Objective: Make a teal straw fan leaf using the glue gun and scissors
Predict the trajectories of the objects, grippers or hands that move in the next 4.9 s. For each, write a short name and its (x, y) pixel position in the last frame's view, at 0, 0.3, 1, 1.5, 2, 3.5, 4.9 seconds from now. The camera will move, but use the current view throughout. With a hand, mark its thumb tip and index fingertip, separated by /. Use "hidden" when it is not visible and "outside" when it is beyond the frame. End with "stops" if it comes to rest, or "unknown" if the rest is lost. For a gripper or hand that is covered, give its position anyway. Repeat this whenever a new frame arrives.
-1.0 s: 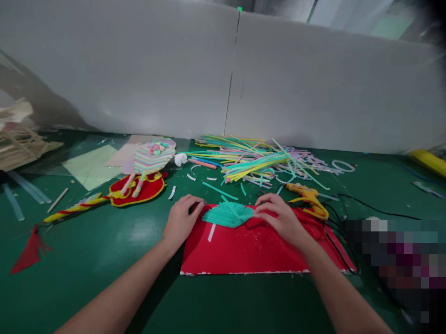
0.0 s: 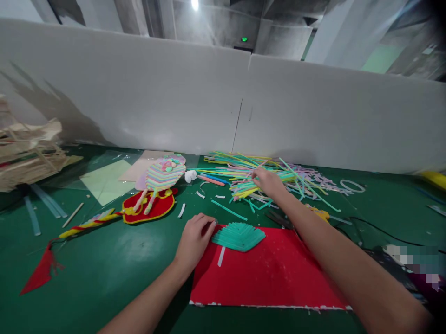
long teal straw: hidden hidden hidden (249, 156) (221, 155) (192, 174) (274, 258)
left hand: (215, 222)/(217, 225) (221, 221)/(223, 224) (241, 174)/(242, 176) (216, 144)/(219, 149) (181, 144)/(184, 149) (147, 173)/(150, 180) (215, 212)/(212, 218)
right hand: (254, 179)/(252, 178) (252, 183)/(250, 184) (252, 182)/(249, 181) (257, 176)/(253, 175) (256, 167)/(255, 169) unknown

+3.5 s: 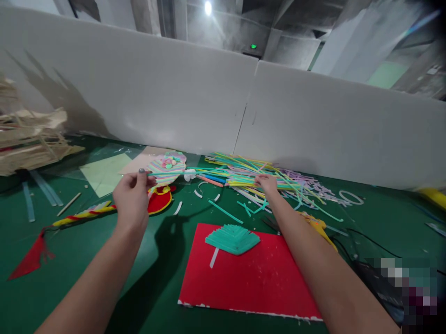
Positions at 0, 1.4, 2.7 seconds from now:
long teal straw: (192, 172) (267, 263) (259, 226)
left hand: (147, 168)/(149, 175) (212, 211)/(208, 218) (199, 204)/(193, 207)

